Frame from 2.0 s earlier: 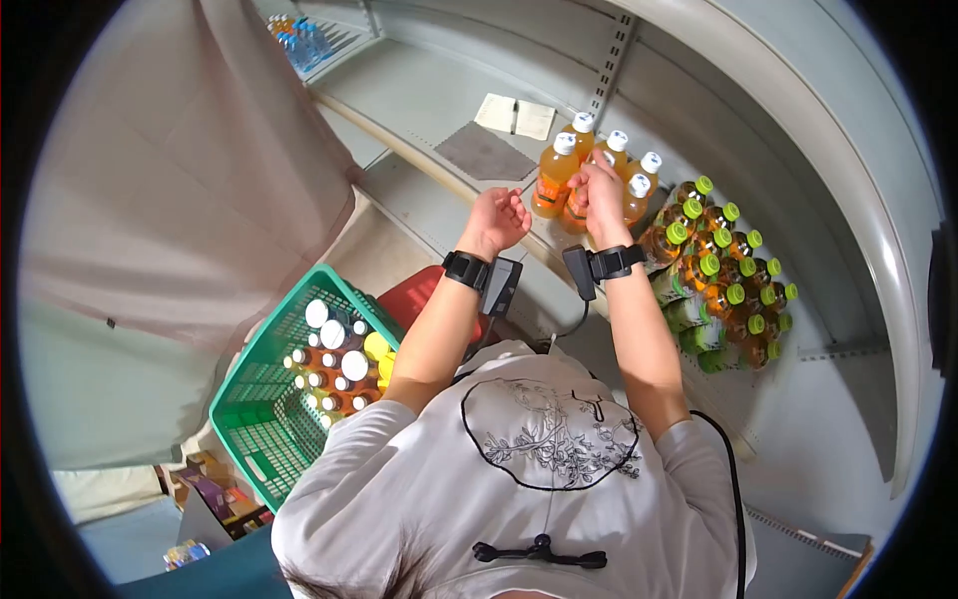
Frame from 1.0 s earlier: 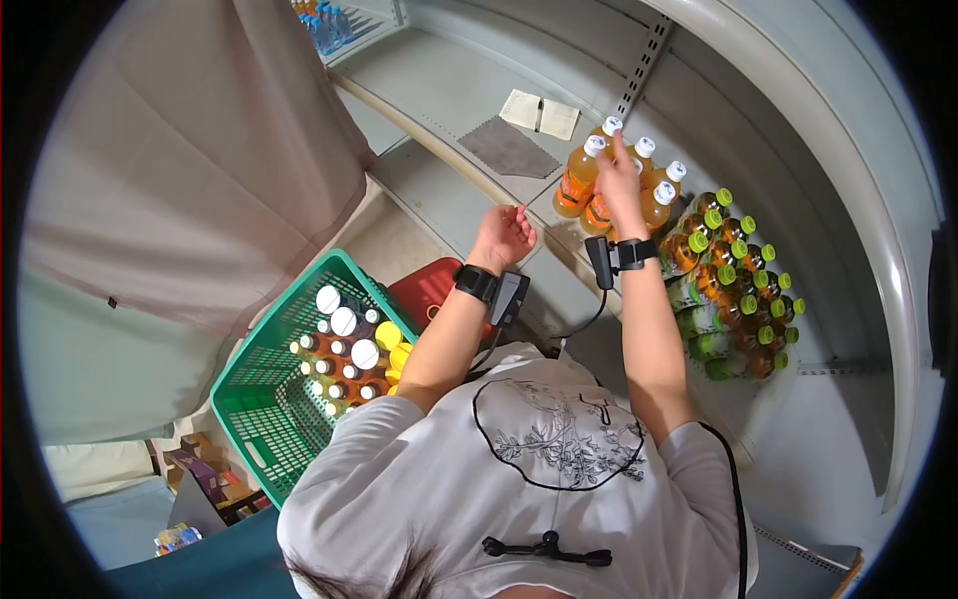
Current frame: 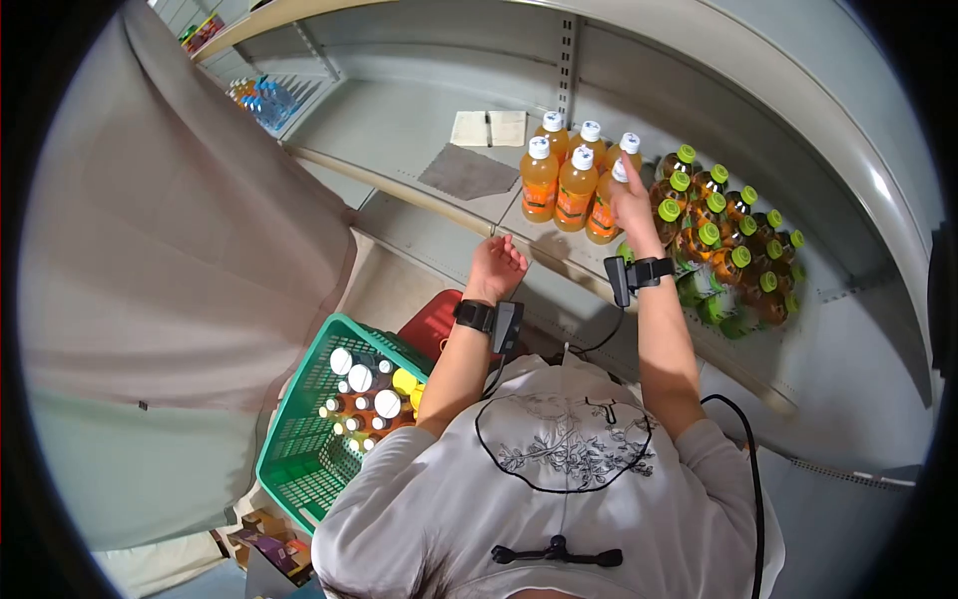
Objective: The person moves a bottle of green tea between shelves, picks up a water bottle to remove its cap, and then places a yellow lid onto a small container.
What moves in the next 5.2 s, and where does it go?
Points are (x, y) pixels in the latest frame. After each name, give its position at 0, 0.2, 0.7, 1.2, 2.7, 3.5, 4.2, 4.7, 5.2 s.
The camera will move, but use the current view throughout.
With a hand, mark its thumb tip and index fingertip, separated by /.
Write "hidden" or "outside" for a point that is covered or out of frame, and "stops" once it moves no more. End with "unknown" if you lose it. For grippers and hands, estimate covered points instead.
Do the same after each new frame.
left hand: (501, 238)/(510, 236) (502, 240)/(511, 238) (554, 246)/(562, 245) (572, 251)/(579, 252) (586, 252)/(595, 256) (566, 252)/(575, 254) (551, 254)/(559, 255) (537, 260)/(545, 261) (524, 264)/(532, 263)
right hand: (614, 180)/(623, 157) (634, 175)/(651, 148) (671, 217)/(679, 191) (699, 250)/(718, 217) (788, 312)/(790, 304) (793, 279)/(805, 262) (722, 263)/(739, 239) (692, 235)/(711, 206) (678, 224)/(697, 186)

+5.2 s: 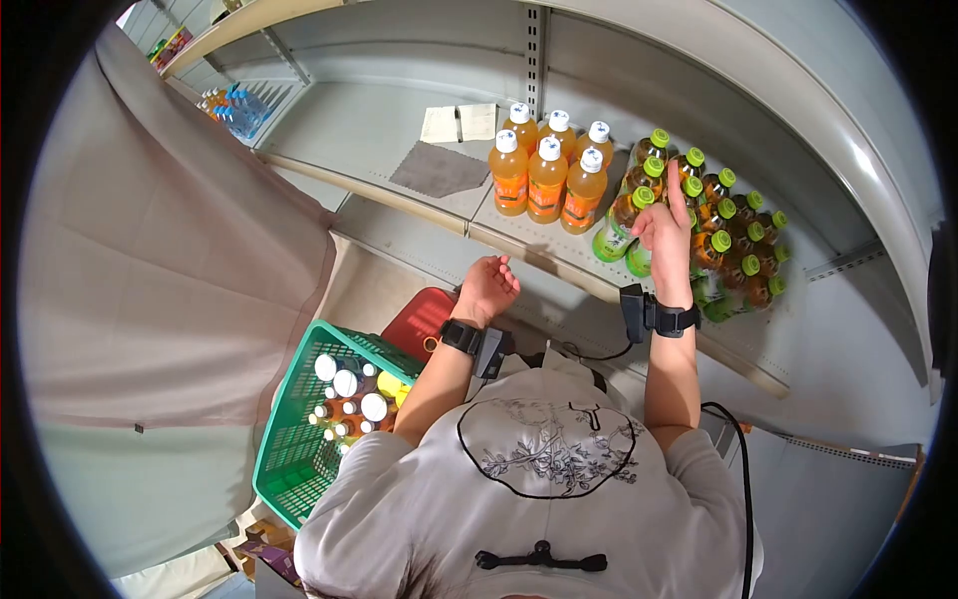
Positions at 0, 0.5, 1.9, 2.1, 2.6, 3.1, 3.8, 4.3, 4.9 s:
clear star-patterned water bottle with blue lid: outside outside outside outside outside outside (139, 18) (269, 257) (544, 354)
yellow straw cap with blue flower top: hidden hidden hidden hidden hidden hidden hidden (200, 205) (713, 317)
left hand: (497, 259)/(505, 259) (506, 254)/(514, 253) (492, 200)/(502, 201) (431, 189)/(443, 191) (221, 12)/(205, 11) outside outside (389, 257)/(348, 227) (576, 371)/(557, 325)
right hand: (651, 211)/(671, 170) (675, 219)/(702, 187) (770, 288)/(784, 276) (775, 291)/(786, 278) (777, 287)/(778, 271) (775, 321)/(780, 302) (766, 308)/(767, 288) (718, 265)/(707, 254) (646, 350)/(663, 327)

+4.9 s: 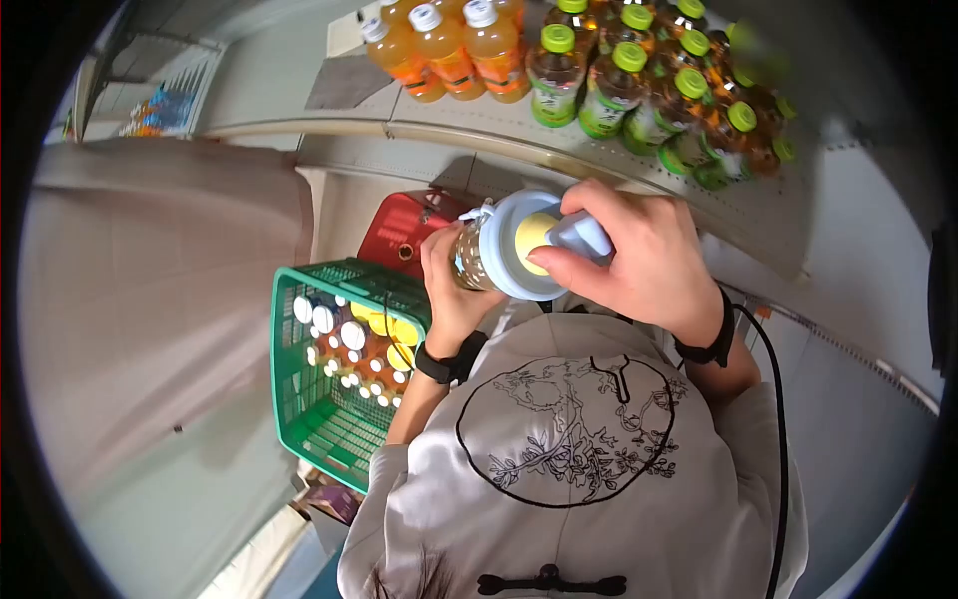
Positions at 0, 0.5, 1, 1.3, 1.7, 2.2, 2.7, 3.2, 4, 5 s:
clear star-patterned water bottle with blue lid: (500, 249) (542, 279) (563, 296) (610, 320) (615, 327) (611, 474) (608, 584) (598, 571) (596, 549) (604, 549)
yellow straw cap with blue flower top: (560, 240) (681, 386) (704, 464) (746, 518) (749, 493) (815, 381) (805, 377) (789, 386) (784, 385) (784, 409)
left hand: (510, 276)/(462, 228) (530, 299)/(522, 232) (534, 312)/(541, 257) (568, 327)/(580, 275) (577, 335)/(582, 282) (567, 384)/(536, 351) (597, 467)/(587, 449) (588, 450)/(567, 438) (589, 454)/(555, 436) (596, 463)/(578, 438)
right hand: (556, 260)/(581, 220) (609, 363)/(610, 335) (647, 397)/(672, 367) (694, 395)/(715, 371) (744, 427)/(733, 446) (810, 371)/(830, 351) (805, 370)/(831, 345) (791, 377)/(816, 353) (787, 373)/(811, 351) (786, 390)/(809, 368)

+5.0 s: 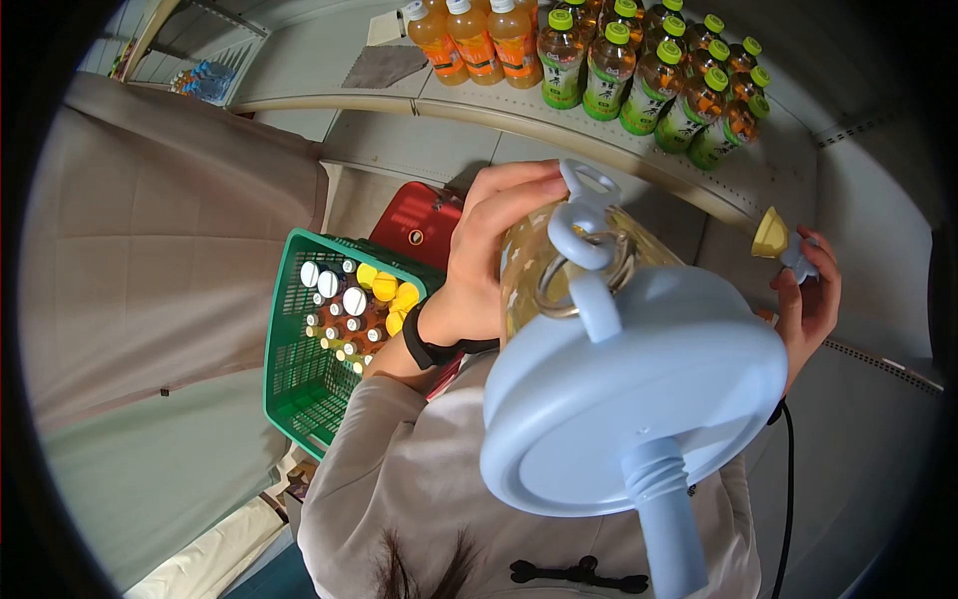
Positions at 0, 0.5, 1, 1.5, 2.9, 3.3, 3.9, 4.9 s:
clear star-patterned water bottle with blue lid: (617, 337) (625, 350) (642, 356) (663, 355) (670, 363) (670, 362) (667, 364) (470, 131)
left hand: (595, 297)/(566, 185) (597, 296)/(581, 194) (609, 277)/(591, 185) (623, 267)/(614, 170) (626, 256)/(611, 169) (633, 257)/(618, 166) (637, 281)/(623, 182) (529, 216)/(506, 149)
right hand: (787, 272)/(803, 244) (790, 272)/(806, 244) (792, 265)/(806, 238) (793, 261)/(807, 234) (791, 253)/(803, 226) (790, 256)/(804, 228) stops

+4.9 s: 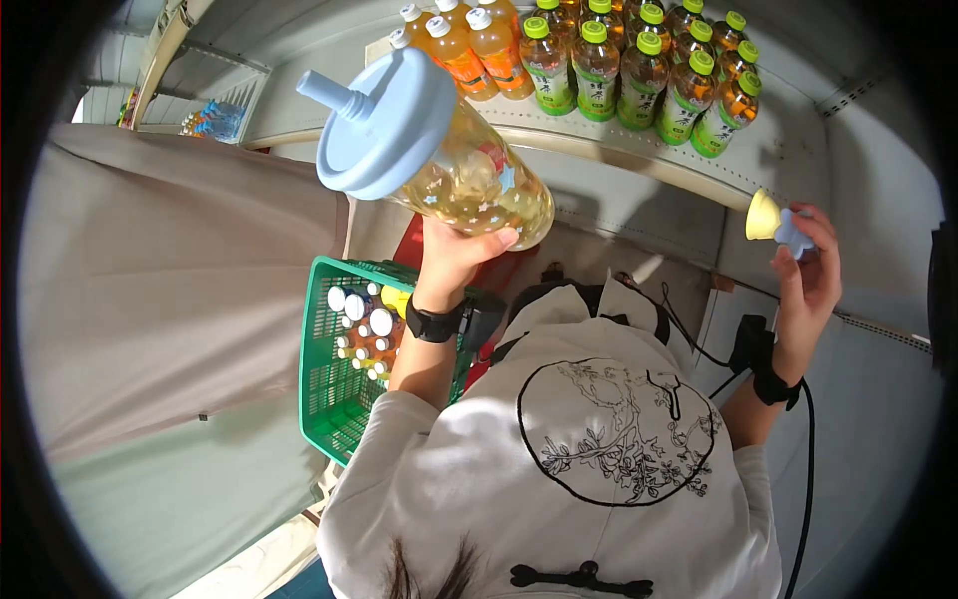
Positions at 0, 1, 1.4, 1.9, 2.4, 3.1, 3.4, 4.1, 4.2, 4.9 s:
clear star-patterned water bottle with blue lid: (446, 160) (452, 162) (443, 169) (429, 169) (447, 156) (465, 146) (461, 145) (479, 159) (494, 174) (549, 219)
left hand: (512, 235)/(486, 172) (517, 237)/(490, 176) (507, 243)/(482, 177) (487, 245)/(463, 178) (506, 238)/(481, 168) (522, 235)/(501, 165) (526, 228)/(502, 164) (536, 242)/(505, 178) (531, 246)/(508, 192) unknown
right hand: (786, 249)/(796, 221) (787, 254)/(798, 225) (782, 255)/(791, 226) (778, 256)/(787, 226) (784, 255)/(793, 224) (784, 245)/(794, 216) (781, 246)/(790, 218) (779, 241)/(787, 210) (780, 237)/(788, 209) (778, 230)/(786, 203)

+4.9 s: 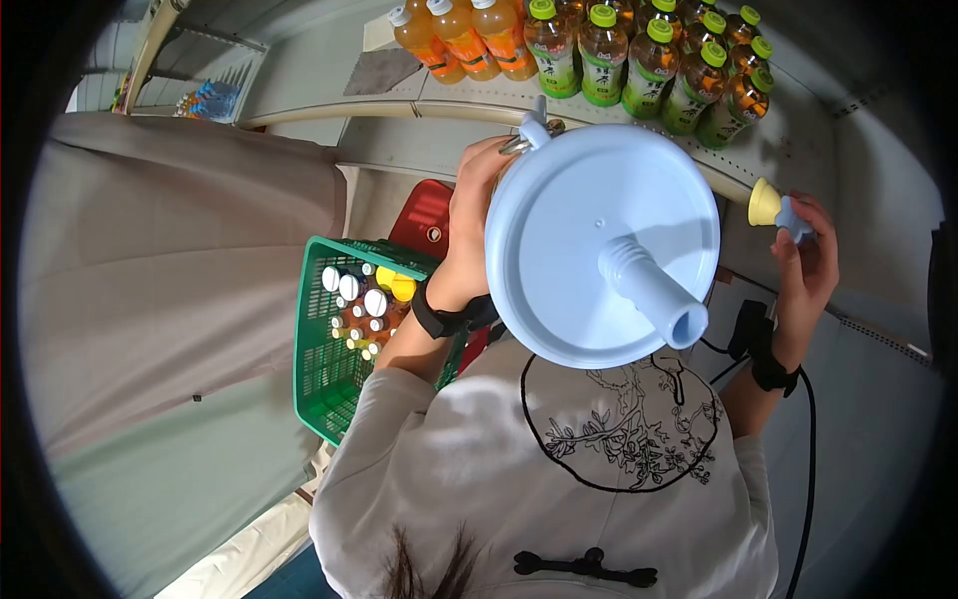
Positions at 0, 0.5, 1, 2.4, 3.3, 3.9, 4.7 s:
clear star-patterned water bottle with blue lid: (550, 208) (599, 258) (611, 355) (625, 353) (603, 223) (606, 237) (595, 245)
yellow straw cap with blue flower top: (778, 211) (778, 205) (772, 203) (771, 205) (750, 249) (704, 262) (675, 264)
right hand: (784, 232)/(794, 205) (784, 227)/(794, 200) (781, 225)/(789, 196) (781, 227)/(790, 198) (770, 289)/(779, 230) (704, 291)/(730, 221) (683, 310)/(703, 241)

